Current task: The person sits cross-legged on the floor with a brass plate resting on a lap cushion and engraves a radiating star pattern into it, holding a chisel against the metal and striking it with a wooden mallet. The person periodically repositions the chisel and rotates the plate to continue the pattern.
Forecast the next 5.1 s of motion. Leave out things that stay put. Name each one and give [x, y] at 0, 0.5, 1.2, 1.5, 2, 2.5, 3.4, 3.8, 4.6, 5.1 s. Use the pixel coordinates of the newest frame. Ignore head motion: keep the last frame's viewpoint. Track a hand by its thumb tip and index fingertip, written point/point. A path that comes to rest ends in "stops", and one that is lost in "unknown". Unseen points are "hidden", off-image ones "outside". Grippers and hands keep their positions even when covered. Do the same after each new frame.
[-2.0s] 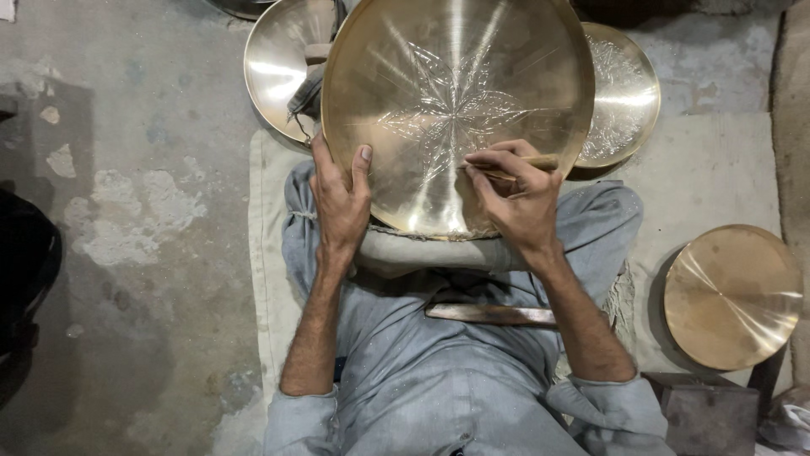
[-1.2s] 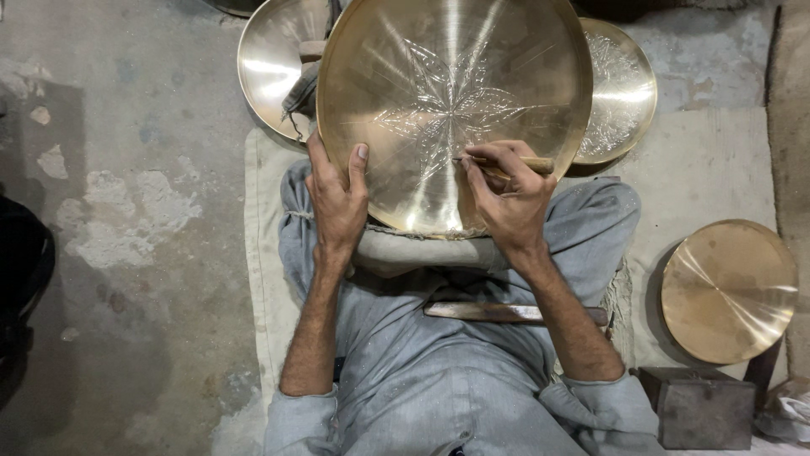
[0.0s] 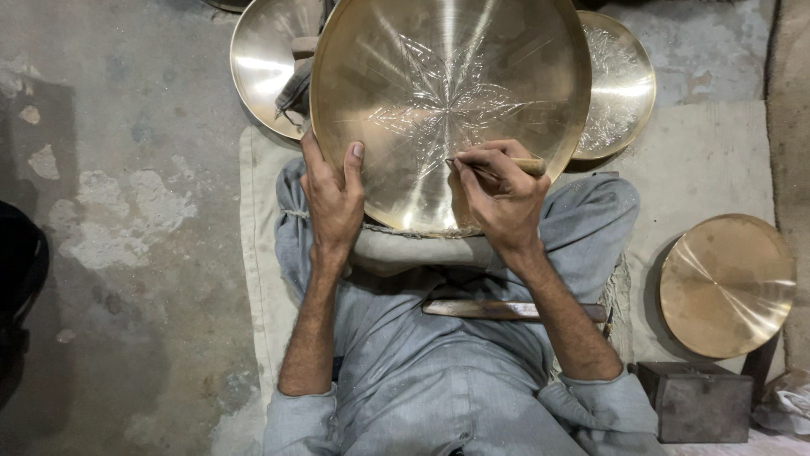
large engraved brass plate: [449, 106] [453, 125] [467, 147] [486, 166] [491, 176] [489, 188] [528, 167] [553, 147] [567, 133] [564, 124]
small engraving chisel: [500, 163] [497, 178] [511, 203] [533, 225] [540, 242] [532, 257] [564, 231] [588, 207] [591, 193] [586, 189]
left hand: [356, 144]/[324, 117] [367, 161]/[336, 134] [385, 184]/[357, 158] [412, 204]/[384, 177] [422, 216]/[394, 191] [423, 225]/[397, 201] [468, 198]/[442, 176] [491, 178]/[462, 154] [494, 167]/[459, 141] [485, 161]/[447, 132]
right hand: [460, 162]/[460, 154] [459, 181]/[459, 173] [472, 205]/[470, 199] [499, 229]/[497, 223] [508, 246]/[506, 240] [500, 261]/[500, 255] [541, 250]/[537, 247] [569, 224]/[565, 221] [552, 208]/[553, 198] [547, 214]/[545, 203]

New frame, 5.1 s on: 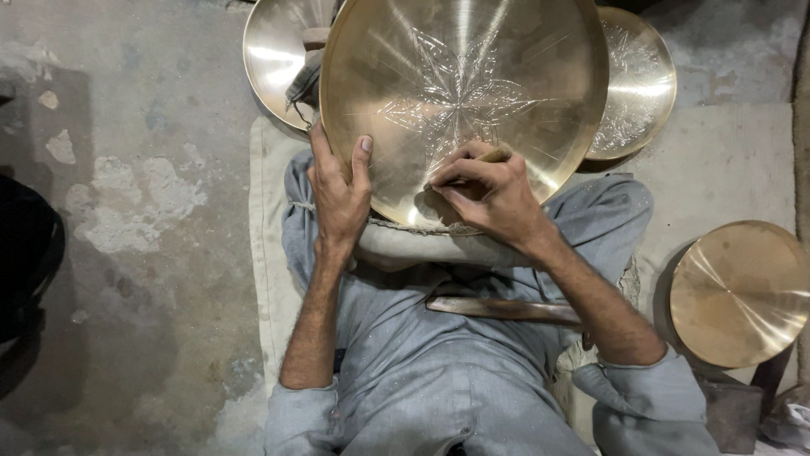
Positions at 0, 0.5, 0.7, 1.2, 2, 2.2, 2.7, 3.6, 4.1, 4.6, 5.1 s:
large engraved brass plate: [462, 103] [460, 103] [462, 105] [455, 111] [452, 129] stops
small engraving chisel: [472, 168] [476, 167] [478, 171] [474, 184] [548, 199] [434, 245] [330, 156] [406, 133] [441, 137] [443, 142] [440, 150]
flat wooden mallet stick: [518, 309] [518, 309] [518, 309] [518, 309] [518, 309] [518, 309] [518, 309] [507, 311] [576, 325] [607, 135] [534, 111]
left hand: [364, 138]/[333, 110] [362, 138]/[331, 110] [367, 138]/[335, 110] [360, 149]/[329, 121] [335, 184]/[315, 163] [435, 259]/[440, 235] [329, 150]/[327, 132] [429, 158]/[392, 102] [447, 167]/[438, 116] [449, 174]/[442, 123] [444, 167]/[442, 130]
right hand: [436, 194]/[433, 183] [445, 198]/[439, 189] [449, 201]/[445, 194] [456, 220]/[449, 213] [530, 221]/[509, 223] [460, 294]/[445, 288] [562, 177]/[558, 184] [513, 312]/[510, 287] [596, 338]/[576, 309] [601, 194]/[628, 135] [580, 147]/[563, 80]

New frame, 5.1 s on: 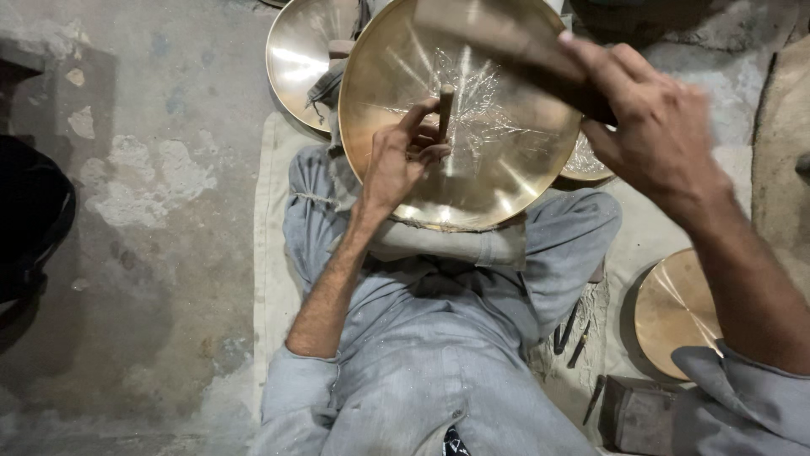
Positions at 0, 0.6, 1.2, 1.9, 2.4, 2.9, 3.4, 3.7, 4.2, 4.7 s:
small engraving chisel: [444, 119] [437, 121] [426, 133] [423, 135] [439, 137] [446, 137] [454, 146] [460, 153] [464, 161] [464, 162]
flat wooden mallet stick: [544, 66] [556, 69] [529, 86] [519, 64] [550, 71] [570, 94] [588, 128] [604, 128] [604, 142] [593, 148]
left hand: [447, 137]/[448, 98] [440, 143]/[435, 101] [434, 149]/[420, 110] [438, 154]/[419, 117] [444, 162]/[433, 118] [445, 164]/[445, 124] [442, 173]/[453, 130] [445, 177]/[460, 137] [447, 185]/[468, 146] [445, 190]/[465, 149]
right hand: [584, 118]/[574, 44] [570, 95]/[541, 44] [537, 79]/[503, 54] [515, 104]/[503, 61] [566, 99]/[553, 63] [563, 120]/[559, 67] [575, 150]/[589, 95] [573, 168]/[582, 137] [570, 191]/[589, 151] [567, 188]/[585, 145]

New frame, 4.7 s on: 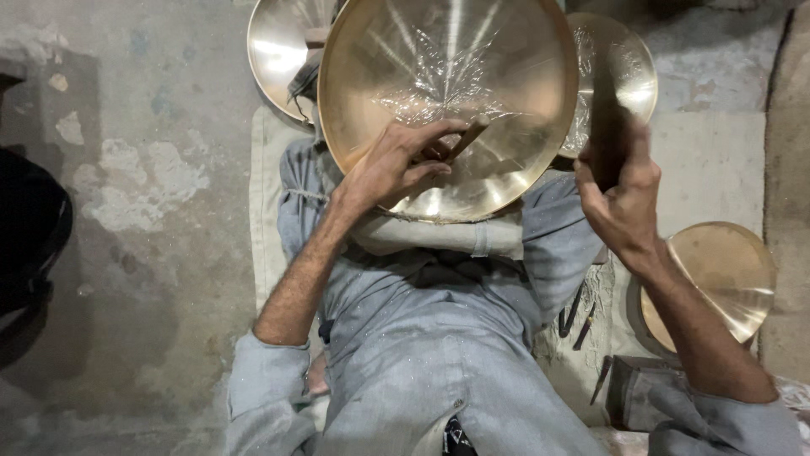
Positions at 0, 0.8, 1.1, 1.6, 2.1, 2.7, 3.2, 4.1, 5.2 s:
small engraving chisel: [466, 139] [455, 144] [451, 145] [437, 146] [449, 151] [444, 150] [437, 150] [418, 156] [397, 169]
flat wooden mallet stick: [607, 114] [597, 84] [572, 126] [588, 83] [572, 94] [563, 125] [567, 90] [529, 70] [501, 64]
left hand: [447, 170]/[466, 125] [443, 180]/[452, 134] [442, 177]/[449, 130] [433, 180]/[434, 133] [440, 186]/[446, 134] [435, 182]/[440, 134] [434, 183]/[432, 135] [424, 185]/[405, 143] [419, 190]/[386, 154]
right hand: [578, 161]/[597, 112] [564, 158]/[573, 98] [566, 159]/[553, 98] [554, 131]/[581, 48] [568, 152]/[579, 80] [562, 162]/[545, 105] [557, 152]/[548, 89] [536, 118]/[507, 61] [528, 92]/[493, 43]

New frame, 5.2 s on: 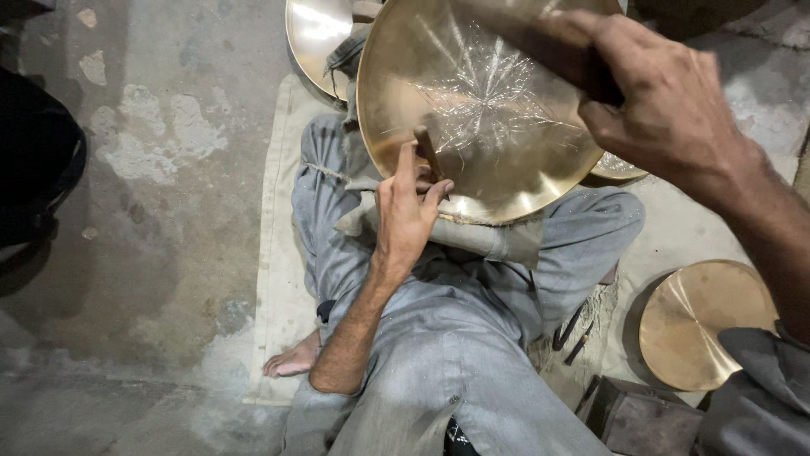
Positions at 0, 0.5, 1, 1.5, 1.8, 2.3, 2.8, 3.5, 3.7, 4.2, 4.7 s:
small engraving chisel: [430, 155] [429, 159] [407, 122] [446, 104] [450, 108] [447, 108] [441, 110] [436, 110] [433, 111] [428, 113] [425, 118]
flat wooden mallet stick: [570, 57] [555, 78] [579, 59] [580, 89] [581, 102] [596, 59] [614, 49] [613, 52] [582, 49] [585, 64] [589, 63]
left hand: [449, 180]/[421, 137] [450, 180]/[424, 146] [420, 142]/[391, 92] [443, 142]/[442, 85] [445, 142]/[452, 89] [436, 139]/[442, 91] [429, 143]/[432, 91] [430, 142]/[428, 91] [426, 142]/[425, 91] [430, 144]/[420, 96] [430, 149]/[409, 105]
right hand: [592, 92]/[567, 32] [588, 92]/[551, 41] [622, 119]/[618, 35] [598, 130]/[593, 59] [596, 141]/[582, 74] [598, 113]/[604, 79] [600, 93]/[607, 54] [609, 91]/[597, 55] [602, 75]/[590, 18] [607, 71]/[585, 20] [601, 58]/[569, 40]

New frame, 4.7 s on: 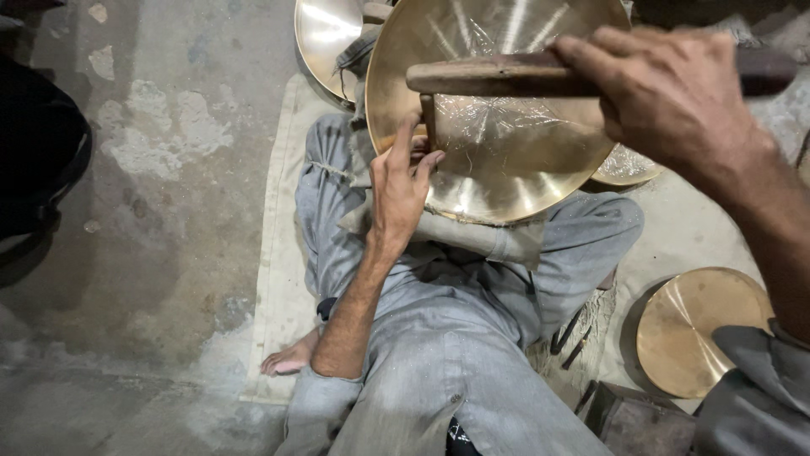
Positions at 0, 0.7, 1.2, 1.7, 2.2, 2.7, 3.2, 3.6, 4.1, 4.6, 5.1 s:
small engraving chisel: [430, 124] [426, 133] [415, 142] [414, 149] [416, 151] [423, 144] [448, 133] [448, 135] [439, 140] [433, 149] [432, 147]
flat wooden mallet stick: [592, 76] [577, 37] [578, 54] [577, 66] [586, 71] [596, 74] [605, 67] [587, 74] [590, 78] [577, 85] [557, 34]
left hand: [434, 155]/[415, 112] [432, 160]/[411, 121] [433, 163]/[409, 133] [440, 162]/[412, 140] [443, 163]/[414, 145] [446, 164]/[419, 134] [446, 161]/[443, 120] [451, 164]/[444, 117] [448, 169]/[434, 128] [446, 172]/[428, 137] [451, 171]/[429, 140]
right hand: [605, 72]/[574, 54] [585, 60]/[582, 35] [581, 59]/[541, 25] [558, 57]/[519, 35] [566, 68]/[529, 35] [604, 79]/[555, 35] [612, 84]/[591, 37] [614, 73]/[584, 35] [591, 74]/[557, 49] [572, 79]/[542, 42] [563, 69]/[536, 47]

